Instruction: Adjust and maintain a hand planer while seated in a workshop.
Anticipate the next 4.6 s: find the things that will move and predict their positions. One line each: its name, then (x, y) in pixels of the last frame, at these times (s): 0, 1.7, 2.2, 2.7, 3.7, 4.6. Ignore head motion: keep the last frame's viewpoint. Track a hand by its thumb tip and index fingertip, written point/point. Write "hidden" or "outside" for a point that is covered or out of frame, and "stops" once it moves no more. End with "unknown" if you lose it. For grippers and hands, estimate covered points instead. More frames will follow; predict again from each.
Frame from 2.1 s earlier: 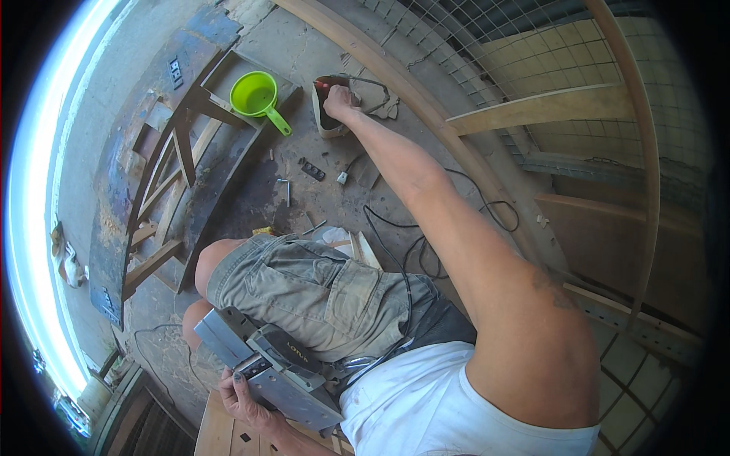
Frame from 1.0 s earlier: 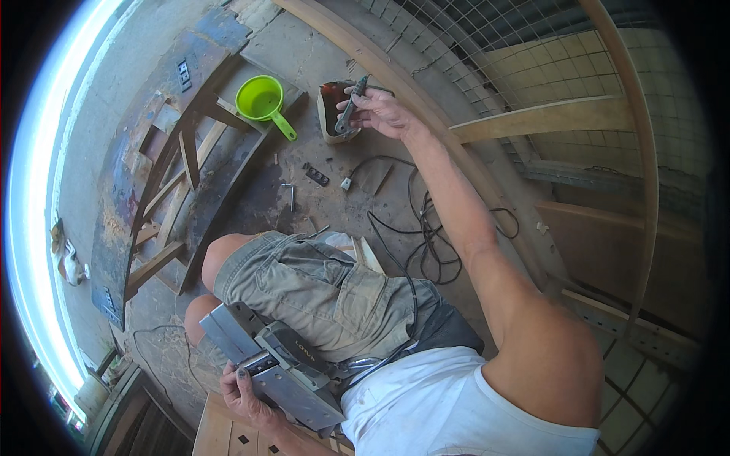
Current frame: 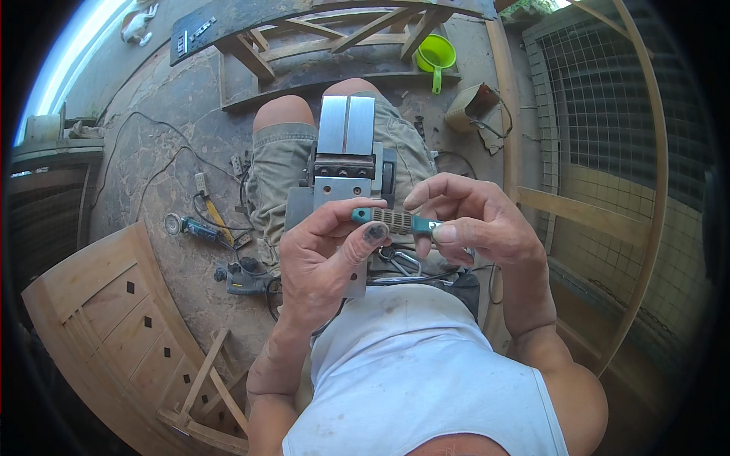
electric hand planer: (344, 188) (351, 203) (351, 197) (353, 198) (350, 198) (341, 176)
green-handled sharpening tool: (405, 222) (413, 157) (445, 142) (439, 145) (464, 128) (439, 135)
left hand: (376, 231)/(375, 195) (328, 165)/(321, 173) (325, 160)/(319, 166) (326, 160)/(319, 166) (324, 163)/(315, 168) (290, 242)/(303, 148)
right hand: (441, 233)/(406, 201) (429, 152)/(427, 142) (419, 148)/(421, 138) (414, 152)/(409, 140) (447, 119)/(441, 122) (424, 115)/(412, 127)

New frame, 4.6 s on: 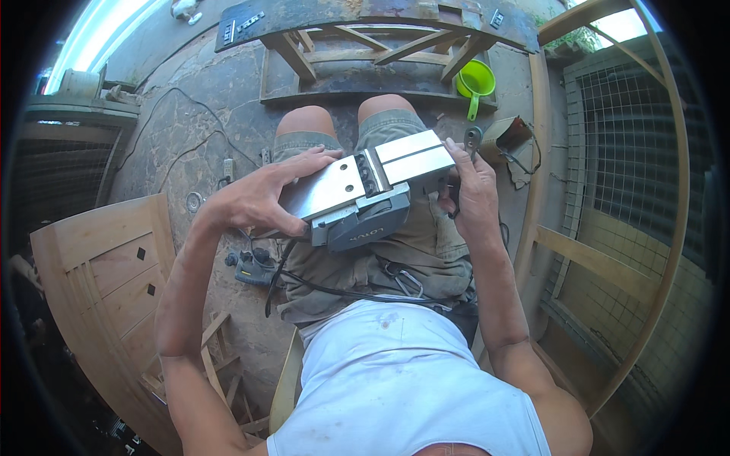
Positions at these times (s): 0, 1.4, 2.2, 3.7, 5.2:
electric hand planer: (363, 188) (388, 185) (356, 190) (351, 194) (350, 191)
green-handled sharpening tool: (463, 163) (456, 203) (399, 211) (390, 192) (397, 189)
dark metal try square: hidden (281, 202) (215, 139) (347, 151) hidden
left hand: (303, 242)/(332, 155) (298, 203)/(297, 213) (220, 165)/(221, 159) (309, 171)/(316, 153) unknown
right hand: (451, 141)/(439, 151) (442, 212)/(428, 187) (402, 225)/(383, 194) (385, 199)/(382, 175) (386, 198)/(388, 178)

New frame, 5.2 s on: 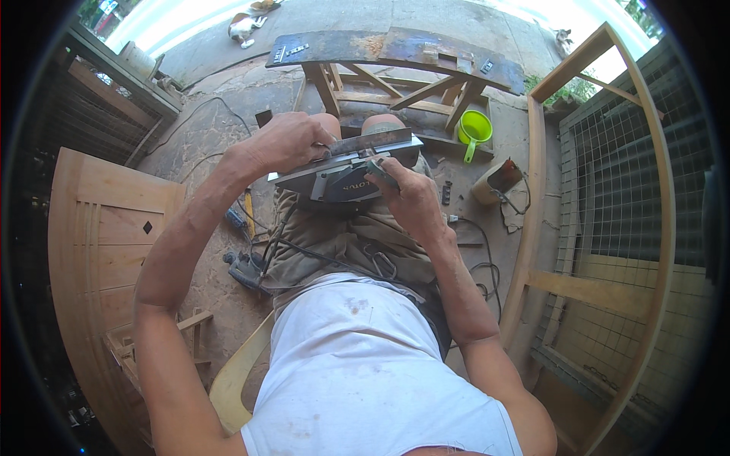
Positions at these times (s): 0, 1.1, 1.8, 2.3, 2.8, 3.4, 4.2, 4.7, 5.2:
green-handled sharpening tool: (382, 173) (383, 173) (382, 169) (384, 170) (384, 172) (386, 169) (390, 169) (392, 173) (408, 196)
dark metal try square: hidden hidden (343, 136) (345, 136) (343, 137) (345, 136) (348, 145) (349, 146) (251, 148)
right hand: (373, 180)/(376, 163) (374, 179)/(377, 164) (374, 178)/(375, 160) (375, 179)/(375, 160) (376, 178)/(375, 161) (375, 175)/(379, 160) (376, 177)/(377, 160) (376, 179)/(378, 161) (391, 199)/(392, 178)

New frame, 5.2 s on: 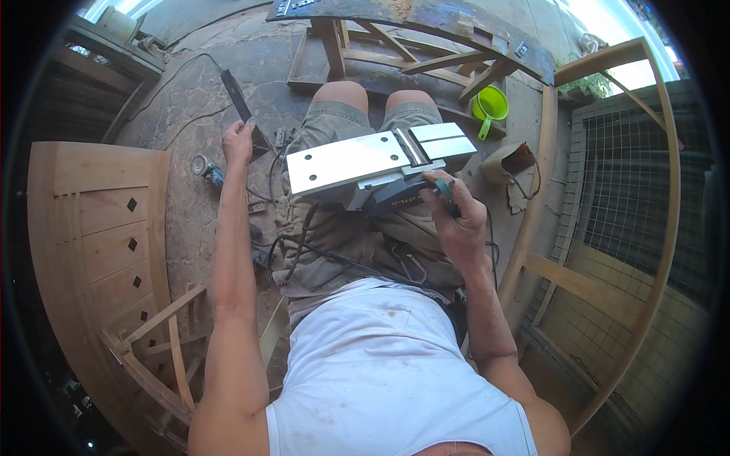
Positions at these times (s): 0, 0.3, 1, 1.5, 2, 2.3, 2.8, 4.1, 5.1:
electric hand planer: (379, 169) (379, 173) (385, 181) (391, 191) (395, 195) (402, 194) (380, 201) (318, 216) (376, 216)
green-handled sharpening tool: (446, 196) (450, 205) (459, 189) (459, 157) (473, 181) hidden hidden (434, 180) hidden
dark metal try square: (243, 111) (249, 121) (263, 147) (273, 164) stops
left hand: (257, 118)/(257, 122) (284, 183)/(284, 187) (387, 166)/(388, 141) (378, 185)/(368, 157) (383, 189)/(375, 155) (387, 185)/(375, 151) (368, 180)/(363, 156) (331, 167)/(325, 173) (361, 170)/(361, 157)
right hand: (426, 196)/(429, 174) (426, 208)/(428, 182) (450, 192)/(453, 179) (451, 162)/(445, 172) (472, 180)/(469, 183) (460, 195)/(461, 195) (441, 192)/(444, 194) (491, 158)/(492, 157) (524, 170)/(519, 169)

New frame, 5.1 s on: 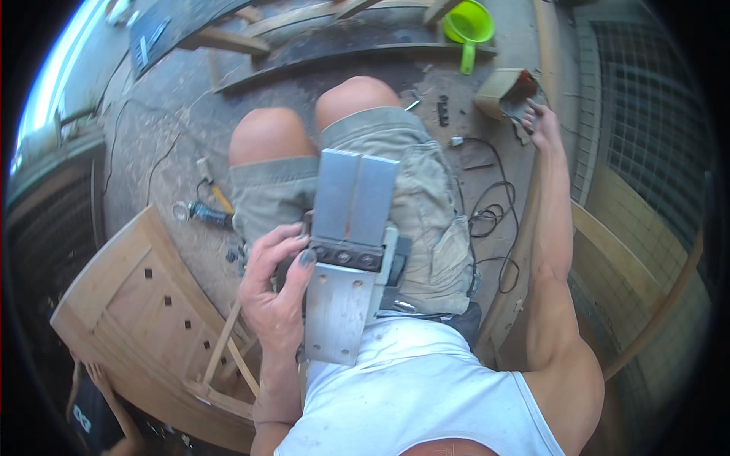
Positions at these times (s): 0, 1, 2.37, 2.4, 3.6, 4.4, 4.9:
electric hand planer: (348, 260) (322, 284) (344, 271) (344, 267) stops
dark-handled screwdriver: (521, 119) (419, 213) (430, 220) (426, 213) (187, 267) (183, 296) (257, 315)
left hand: (303, 260)/(297, 240) (321, 267)/(309, 241) (331, 277)/(311, 236) (331, 278)/(312, 239) (177, 258)/(183, 249) (171, 336)/(159, 303) (281, 346)/(253, 317)
right hand: (520, 98)/(513, 96) (441, 230)/(445, 209) (401, 245)/(446, 188) (399, 242)/(444, 188) (462, 131)/(464, 132) (414, 145)/(420, 137) (504, 168)/(504, 152)

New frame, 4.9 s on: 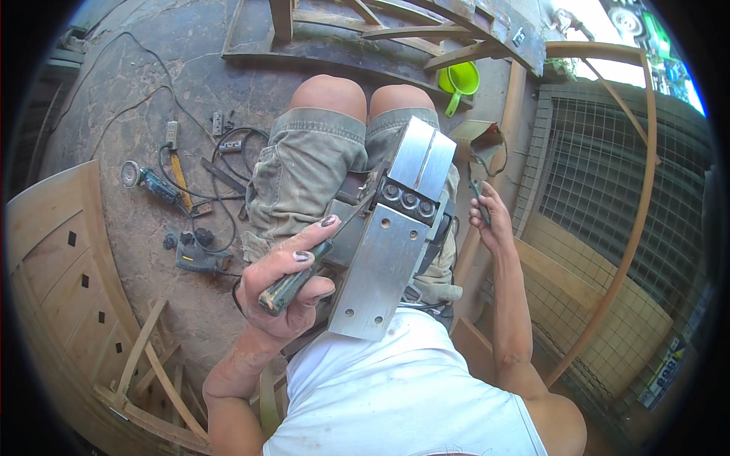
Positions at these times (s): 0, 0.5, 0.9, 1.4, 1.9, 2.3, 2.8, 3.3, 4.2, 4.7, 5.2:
electric hand planer: (394, 228) (394, 228) (394, 228) (394, 228) (374, 222) (342, 222) (332, 223) (333, 224) (403, 230) (395, 233) (395, 233)
green-handled sharpening tool: (479, 199) (555, 180) (561, 136) (524, 258) (465, 164) (415, 150) (475, 130) (489, 135) (557, 196) (516, 268) (478, 228)
dark-handled screwdriver: (315, 253) (311, 262) (306, 254) (345, 245) (446, 201) (425, 184) (408, 172) (408, 172) hidden hidden hidden
clear-handled tester screwdriver: hidden hidden hidden hidden hidden hidden hidden hidden (510, 192) (303, 252) (350, 233)
left hand: (336, 297)/(299, 258) (340, 284)/(309, 256) (328, 267)/(308, 244) (359, 316)/(337, 270) (408, 270)/(360, 159) (386, 269)/(318, 195) (377, 260)/(313, 194) (382, 259)/(311, 192) (425, 260)/(438, 221) (339, 254)/(330, 229) (367, 228)/(361, 208)
right hand: (481, 198)/(479, 188) (541, 192)/(531, 173) (550, 166)/(525, 147) (492, 251)/(476, 196) (457, 169)/(444, 177) (418, 158)/(420, 159) (466, 135)/(469, 136) (484, 141)/(488, 144) (534, 202)/(526, 183) (457, 309)/(482, 254) (467, 263)/(479, 220)

